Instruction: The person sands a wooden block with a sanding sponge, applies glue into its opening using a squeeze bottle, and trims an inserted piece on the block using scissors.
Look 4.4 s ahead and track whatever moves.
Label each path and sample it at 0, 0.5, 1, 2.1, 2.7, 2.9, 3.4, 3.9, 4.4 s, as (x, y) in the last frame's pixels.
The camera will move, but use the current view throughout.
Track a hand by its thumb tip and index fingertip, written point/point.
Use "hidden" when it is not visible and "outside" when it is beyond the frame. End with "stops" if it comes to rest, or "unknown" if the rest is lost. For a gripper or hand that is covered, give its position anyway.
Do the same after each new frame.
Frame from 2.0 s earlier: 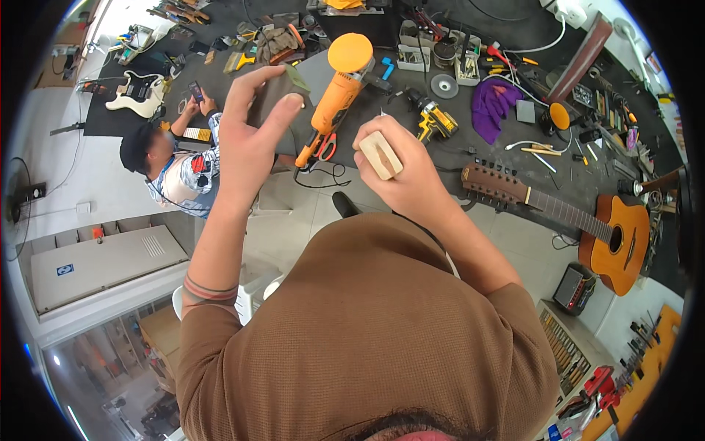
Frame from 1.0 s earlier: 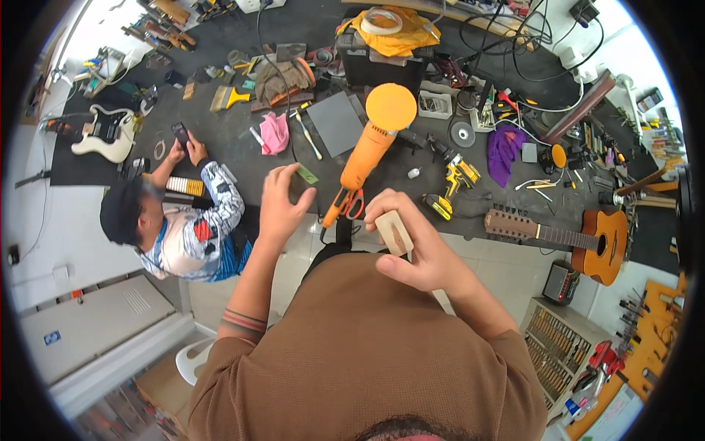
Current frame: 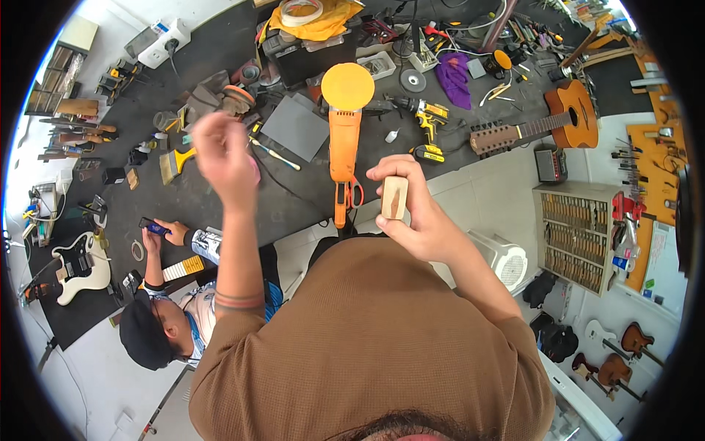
light wooden block with dark inlay: (394, 198) (366, 201) (342, 215) (372, 219) (420, 211) (488, 222) (574, 242) (593, 186) (595, 96)
left hand: (245, 126)/(229, 114) (364, 218)/(353, 186) (340, 226)/(333, 199) (363, 226)/(360, 200) (407, 220)/(415, 195) (467, 225)/(491, 213) (565, 248)/(580, 245) (586, 192)/(599, 183) (592, 96)/(593, 84)
right hand: (382, 221)/(377, 173) (348, 225)/(350, 176) (344, 231)/(344, 197) (375, 235)/(365, 233) (441, 224)/(442, 216) (486, 237)/(503, 213) (566, 249)/(577, 236) (588, 195)/(598, 186) (583, 114)/(584, 112)

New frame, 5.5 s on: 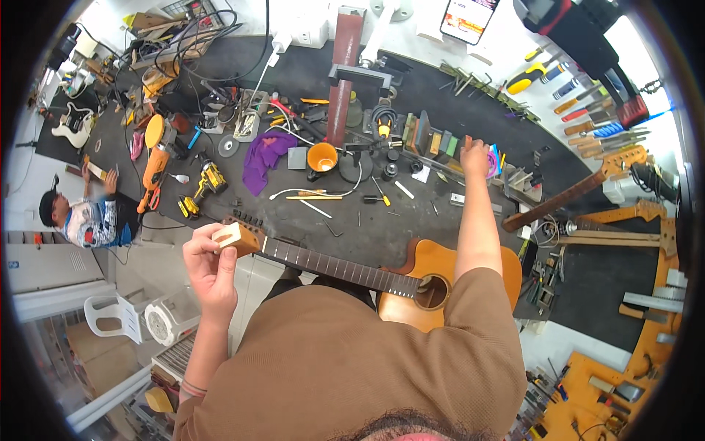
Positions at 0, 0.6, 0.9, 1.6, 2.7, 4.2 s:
light wooden block with dark inlay: (235, 238) (269, 268) (237, 314) (130, 324) (105, 293) (104, 277)
gray sanding sponge with orange end: hidden (450, 186) (220, 277) (115, 330) (97, 311) (94, 293)
left hand: (230, 252)/(214, 240) (270, 286)/(270, 257) (235, 325)/(234, 302) (125, 337)/(105, 325) (107, 313)/(90, 304) (102, 296)/(87, 287)
right hand: (466, 148)/(476, 142) (472, 180)/(469, 169) (241, 272)/(220, 260) (134, 334)/(126, 320) (111, 304)/(100, 301) (109, 289)/(100, 288)

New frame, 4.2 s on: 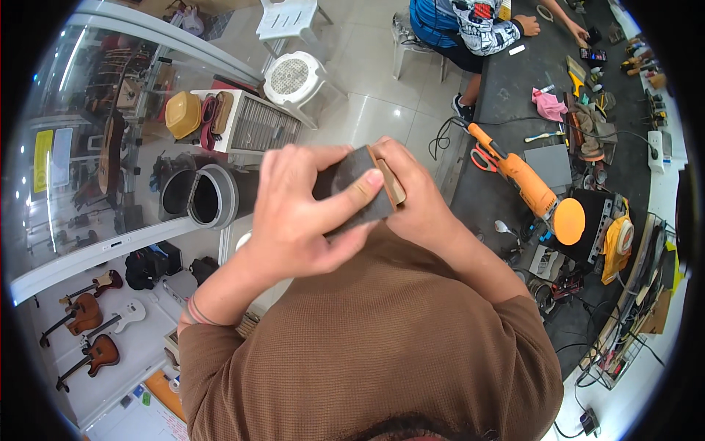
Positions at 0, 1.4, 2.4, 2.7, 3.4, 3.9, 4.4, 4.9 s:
light wooden block with dark inlay: (393, 184) (381, 194) (381, 191) (380, 190) (386, 192) hidden hidden hidden
gray sanding sponge with orange end: (358, 190) (329, 181) (297, 143) (332, 177) (347, 187) (354, 197) (367, 193) (366, 213)
left hand: (353, 210)/(370, 164) (335, 212)/(356, 167) (332, 182)/(276, 89) (347, 202)/(324, 123) (359, 215)/(376, 188) (378, 224)/(382, 183) (393, 233)/(392, 165) (382, 228)/(389, 177)
right hand: (366, 190)/(366, 162) (364, 200)/(360, 173) (361, 202)/(359, 177) (359, 200)/(361, 173) (360, 207)/(361, 173) (356, 220)/(359, 167) (357, 214)/(363, 171) (359, 209)/(361, 169)

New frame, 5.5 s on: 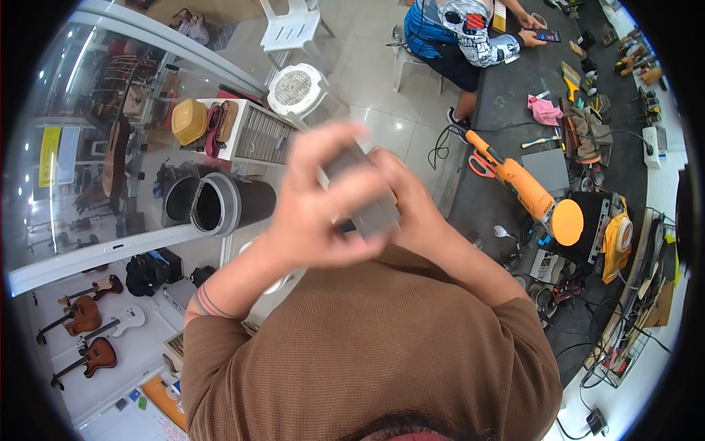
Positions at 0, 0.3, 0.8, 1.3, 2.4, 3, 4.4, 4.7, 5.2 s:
gray sanding sponge with orange end: (360, 190) (371, 194) (338, 147) (390, 219) (393, 191) (405, 222) (356, 181) (393, 240) (369, 177)
left hand: (373, 200)/(372, 147) (392, 231)/(400, 187) (370, 180)/(360, 127) (395, 235)/(413, 189) (405, 214)/(419, 163) (402, 226)/(430, 185) (389, 224)/(393, 171) (391, 224)/(401, 182) (399, 220)/(404, 176)
right hand: (358, 207)/(358, 166) (358, 206)/(360, 164) (367, 196)/(368, 165) (365, 200)/(369, 160) (376, 193)/(380, 158) (366, 206)/(362, 154) (358, 213)/(357, 164) (359, 201)/(358, 163) (365, 202)/(363, 159)

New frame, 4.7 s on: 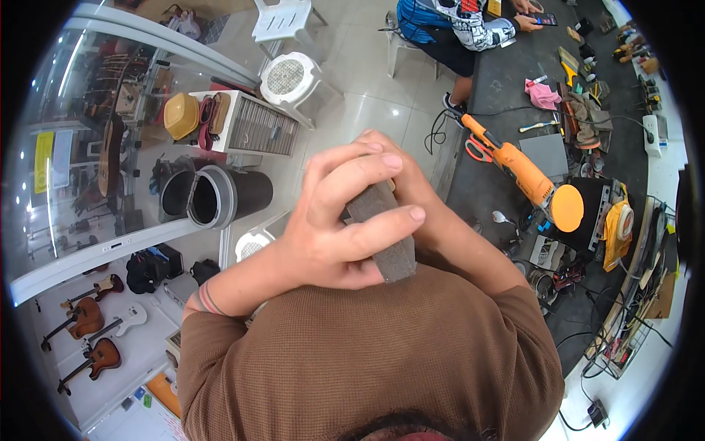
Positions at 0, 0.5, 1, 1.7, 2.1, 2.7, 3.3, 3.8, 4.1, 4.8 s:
light wooden block with dark inlay: hidden hidden hidden hidden hidden hidden (331, 179) (271, 232) (237, 294) (245, 291)
gray sanding sponge with orange end: (383, 227) (357, 162) (355, 152) (388, 202) (392, 215) (353, 169) (257, 150) (246, 150) (250, 175) (258, 207)
left hand: (382, 211)/(389, 166) (391, 206)/(392, 159) (390, 191)/(389, 131) (392, 201)/(400, 151) (391, 210)/(408, 162) (370, 190)/(366, 144) (261, 142)/(267, 132) (257, 154)/(262, 126) (261, 181)/(271, 152) (268, 210)/(281, 183)
right hand: (350, 188)/(348, 149) (356, 189)/(353, 145) (359, 181)/(361, 140) (365, 185)/(366, 149) (362, 184)/(362, 145) (350, 188)/(348, 152) (303, 181)/(302, 164) (251, 219)/(248, 207) (223, 267)/(218, 262) (233, 287)/(236, 275)

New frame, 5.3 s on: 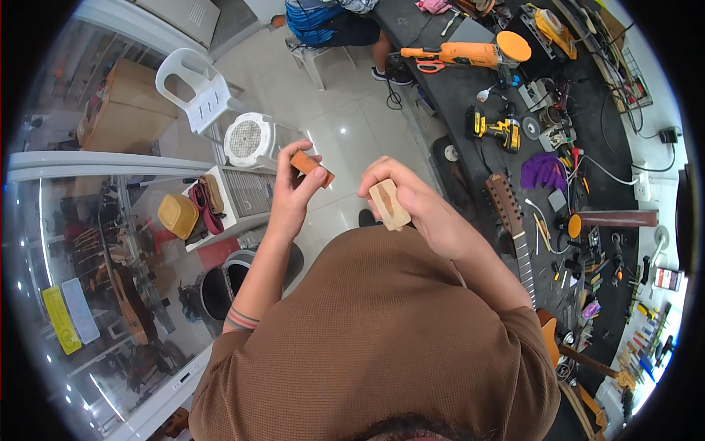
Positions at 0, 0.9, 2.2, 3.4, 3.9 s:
light wooden block with dark inlay: (389, 205) (469, 138) (536, 145) (494, 118) (502, 127)
gray sanding sponge with orange end: (311, 171) (473, 101) (450, 87) stops
small white glue squeeze bottle: (484, 95) (484, 95) (483, 96) (442, 71) (463, 92)
left hand: (320, 169)/(311, 144) (485, 175)/(496, 124) (476, 107)/(478, 99) (409, 106)/(390, 79) (433, 122)/(406, 92)
right hand: (390, 194)/(365, 197) (454, 161)/(451, 125) (514, 138)/(526, 127) (471, 128)/(477, 103) (478, 135)/(485, 111)

